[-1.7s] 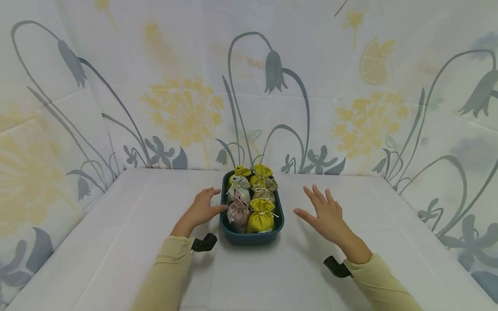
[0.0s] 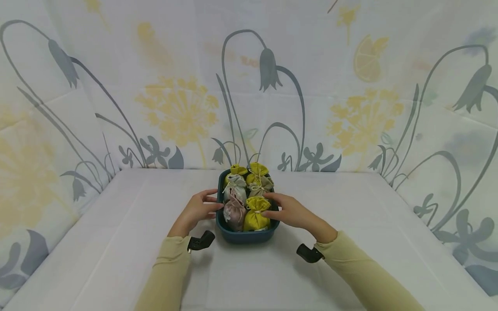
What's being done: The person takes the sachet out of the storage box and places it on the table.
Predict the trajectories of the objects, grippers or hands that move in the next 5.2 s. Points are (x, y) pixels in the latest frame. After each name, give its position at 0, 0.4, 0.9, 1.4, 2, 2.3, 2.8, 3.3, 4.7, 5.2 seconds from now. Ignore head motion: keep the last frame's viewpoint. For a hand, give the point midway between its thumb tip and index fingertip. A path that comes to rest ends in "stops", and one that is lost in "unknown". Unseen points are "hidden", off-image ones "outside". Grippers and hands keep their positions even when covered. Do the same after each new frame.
yellow drawstring sachet: (257, 216) (257, 216) (256, 216) (255, 211) (262, 200) (277, 193) (295, 188) (296, 181) (283, 183) (280, 181)
right hand: (264, 203) (259, 203) (258, 203) (259, 192) (269, 179) (286, 174) (305, 169) (307, 166) (299, 173) (306, 181)

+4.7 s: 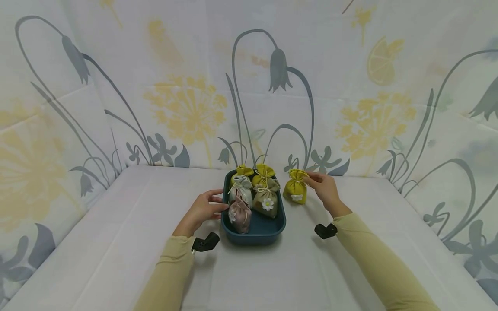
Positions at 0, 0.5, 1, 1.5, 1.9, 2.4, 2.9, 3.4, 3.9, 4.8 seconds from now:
olive-brown drawstring sachet: (265, 200) (265, 200) (265, 200) (265, 200) (265, 200) (265, 200) (264, 202) (262, 203) (267, 204) (308, 203)
right hand: (306, 175) (313, 184) (305, 189) (291, 187) (283, 182) (275, 183) (273, 184) (273, 185) (281, 185) (321, 183)

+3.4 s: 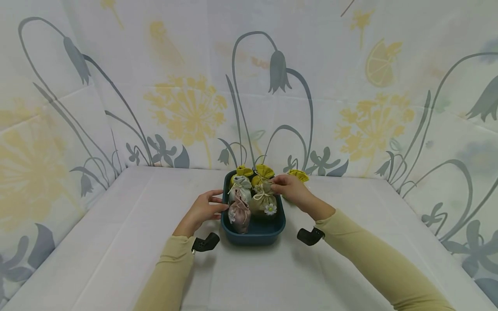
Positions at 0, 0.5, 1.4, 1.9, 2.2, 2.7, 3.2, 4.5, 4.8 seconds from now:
olive-brown drawstring sachet: (263, 201) (268, 202) (307, 202) (326, 198) (327, 196) (320, 194) (320, 195) (325, 193) (325, 193)
right hand: (273, 185) (281, 185) (321, 183) (339, 181) (340, 180) (329, 179) (333, 181) (322, 190) (310, 186)

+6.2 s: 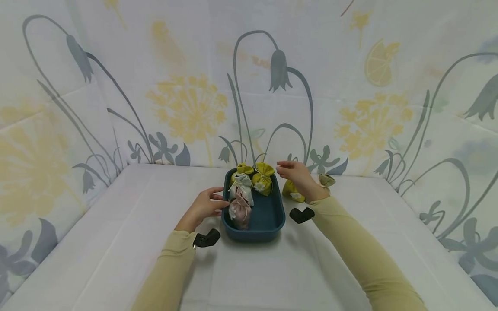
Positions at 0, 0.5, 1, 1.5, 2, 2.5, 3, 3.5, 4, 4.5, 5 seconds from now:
yellow drawstring sachet: (262, 180) (262, 180) (260, 182) (263, 185) (267, 189) (277, 189) (298, 190) (299, 198) stops
right hand: (279, 166) (273, 164) (265, 171) (272, 171) (277, 171) (291, 170) (310, 173) (311, 182) (307, 185) (312, 181) (306, 180)

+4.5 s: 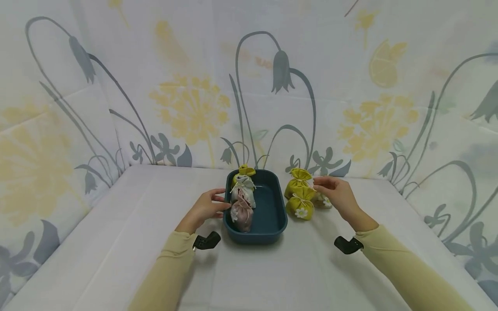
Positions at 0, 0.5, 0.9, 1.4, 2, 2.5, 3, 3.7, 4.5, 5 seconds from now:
pink drawstring sachet: (242, 213) (242, 213) (242, 213) (242, 213) (242, 213) (242, 213) (241, 213) (245, 215) (263, 212) (281, 215)
right hand: (315, 183) (308, 182) (299, 185) (281, 189) (261, 195) (247, 199) (246, 200) (254, 201) (275, 193) (296, 197)

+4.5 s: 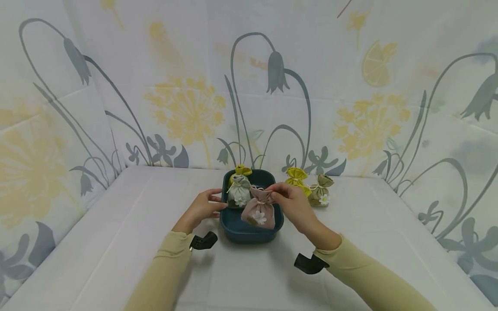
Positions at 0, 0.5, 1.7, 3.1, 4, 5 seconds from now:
pink drawstring sachet: (259, 211) (277, 214) (324, 209) (322, 205) stops
right hand: (271, 193) (292, 196) (338, 192) (341, 195) (316, 191) (286, 179)

